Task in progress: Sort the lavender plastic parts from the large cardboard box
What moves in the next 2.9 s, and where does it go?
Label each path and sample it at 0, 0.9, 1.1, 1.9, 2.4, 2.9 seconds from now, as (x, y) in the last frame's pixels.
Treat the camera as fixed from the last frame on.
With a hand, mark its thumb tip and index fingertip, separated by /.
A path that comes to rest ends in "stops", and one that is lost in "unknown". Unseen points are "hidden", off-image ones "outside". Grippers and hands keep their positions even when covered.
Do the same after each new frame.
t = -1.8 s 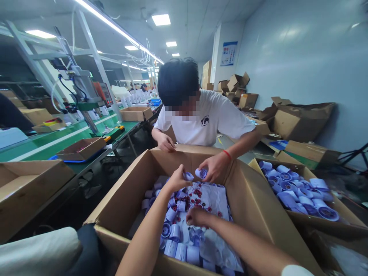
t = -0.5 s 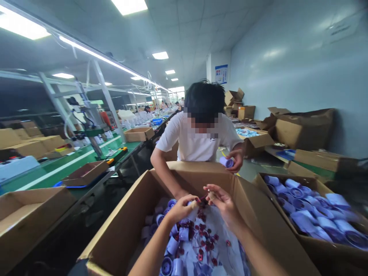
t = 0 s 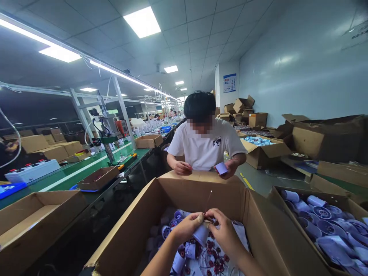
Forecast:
lavender plastic cup: (200, 234) (196, 214) (192, 207) (194, 206) (200, 209) (207, 218)
small red disc with wire: (207, 219) (217, 207) (215, 213) (203, 222) (210, 216) (207, 216)
left hand: (203, 216)/(210, 224) (204, 230)/(199, 203) (197, 217)/(192, 200) (197, 216)/(196, 200) (200, 216)/(201, 200) (206, 223)/(210, 212)
right hand: (206, 221)/(203, 219) (221, 207)/(219, 205) (214, 216)/(212, 211) (203, 232)/(199, 229) (205, 219)/(205, 213) (210, 219)/(206, 217)

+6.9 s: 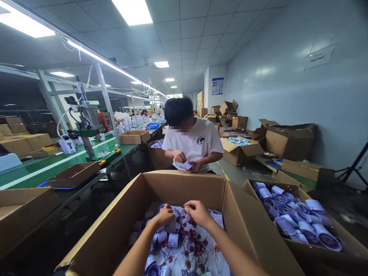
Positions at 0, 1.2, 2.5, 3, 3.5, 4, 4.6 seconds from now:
lavender plastic cup: hidden hidden (178, 225) (181, 219) (187, 210) (191, 206) (191, 209)
left hand: (176, 214)/(176, 215) (197, 216)/(196, 219) (190, 211)/(186, 215) (188, 234)/(186, 217) (195, 222)/(191, 197) (198, 217)/(193, 193) (197, 221)/(194, 203)
right hand: (184, 208)/(181, 209) (198, 198)/(196, 197) (197, 201)/(199, 201) (194, 202)/(197, 203) (193, 200)/(194, 205) (193, 202)/(196, 200) (196, 198)/(194, 203)

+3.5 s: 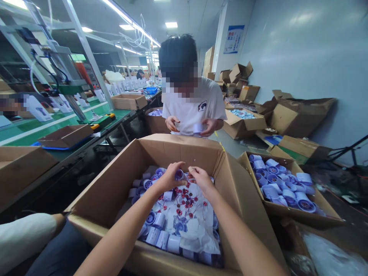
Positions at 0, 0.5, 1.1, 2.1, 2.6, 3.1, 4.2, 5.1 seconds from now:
lavender plastic cup: (179, 175) (184, 172) (184, 175) (183, 182) (185, 185) (186, 186) (179, 176) (177, 170)
small red disc with wire: (190, 175) (193, 172) (193, 170) (195, 168) (195, 170) (195, 171) (191, 170) (202, 165)
left hand: (186, 185)/(185, 164) (190, 182)/(187, 161) (189, 185)/(188, 170) (186, 197)/(191, 180) (188, 202)/(196, 181) (186, 203)/(194, 176) (179, 184)/(189, 161) (181, 177)/(185, 159)
right hand: (186, 167)/(187, 171) (186, 169)/(190, 167) (189, 165)/(187, 170) (191, 164)/(191, 166) (191, 163)/(192, 166) (190, 165)/(191, 168) (185, 171)/(185, 169) (197, 165)/(203, 170)

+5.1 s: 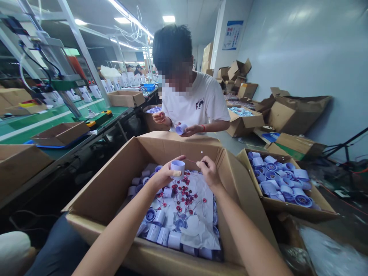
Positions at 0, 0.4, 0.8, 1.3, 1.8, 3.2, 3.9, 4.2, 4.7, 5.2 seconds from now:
lavender plastic cup: (178, 168) (176, 167) (174, 164) (175, 164) (177, 165) (182, 173) (183, 175) (183, 174) (185, 178) (185, 178)
small red disc with wire: (203, 163) (198, 165) (202, 161) (193, 169) (189, 171) (184, 174) (185, 175) (185, 175) (185, 179) (185, 179)
left hand: (181, 174)/(185, 157) (180, 173)/(184, 156) (180, 174)/(178, 152) (182, 171)/(179, 157) (182, 172)/(182, 159) (180, 181)/(187, 168) (181, 183)/(188, 169) (181, 182)/(187, 169) (180, 187)/(187, 175) (182, 186)/(184, 177)
right hand: (198, 162)/(203, 168) (198, 163)/(195, 168) (206, 159)/(200, 164) (193, 166)/(192, 173) (187, 168)/(189, 174) (188, 172)/(182, 171) (185, 174)/(182, 174) (184, 174)/(184, 177) (185, 179)/(186, 172) (188, 181)/(183, 174)

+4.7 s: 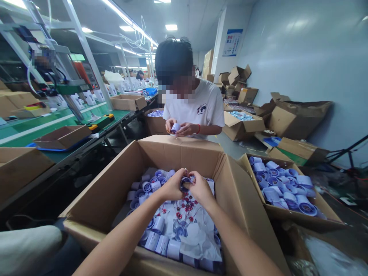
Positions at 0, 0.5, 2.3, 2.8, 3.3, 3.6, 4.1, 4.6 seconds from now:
lavender plastic cup: hidden hidden hidden hidden (179, 190) (178, 183) (175, 173) (175, 174)
small red disc with wire: hidden hidden hidden hidden hidden (189, 173) (189, 175) (199, 171)
right hand: (186, 184)/(186, 177) (189, 187)/(183, 180) (284, 179)/(297, 194) (237, 185)/(231, 176) (184, 167)/(183, 166) (184, 175)/(188, 170) (187, 177)/(186, 174) (197, 169)/(196, 168)

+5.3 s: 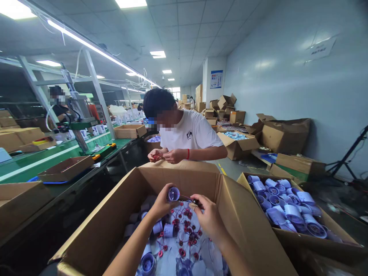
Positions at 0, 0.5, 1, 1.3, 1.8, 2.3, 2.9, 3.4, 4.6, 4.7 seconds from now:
lavender plastic cup: (174, 195) (176, 203) (177, 205) (178, 206) (183, 209) (186, 211) (186, 211) (190, 209) (188, 219) (188, 220)
small red disc with wire: (195, 202) (190, 205) (187, 206) (184, 210) (188, 210) (187, 209) (187, 210) (191, 209) hidden hidden
left hand: (177, 203)/(175, 189) (172, 213)/(181, 198) (171, 215)/(182, 199) (173, 217)/(183, 203) (179, 219)/(190, 205) (182, 221)/(192, 207) (179, 224)/(191, 209) (191, 220)/(194, 197) (183, 230)/(193, 219) (183, 231)/(195, 219)
right hand: (192, 205)/(188, 199) (196, 210)/(183, 203) (194, 212)/(181, 207) (191, 215)/(178, 213) (191, 215)/(183, 206) (192, 212)/(185, 211) (191, 213)/(190, 209) (187, 208)/(187, 195) (196, 213)/(189, 212) (197, 214)/(189, 210)

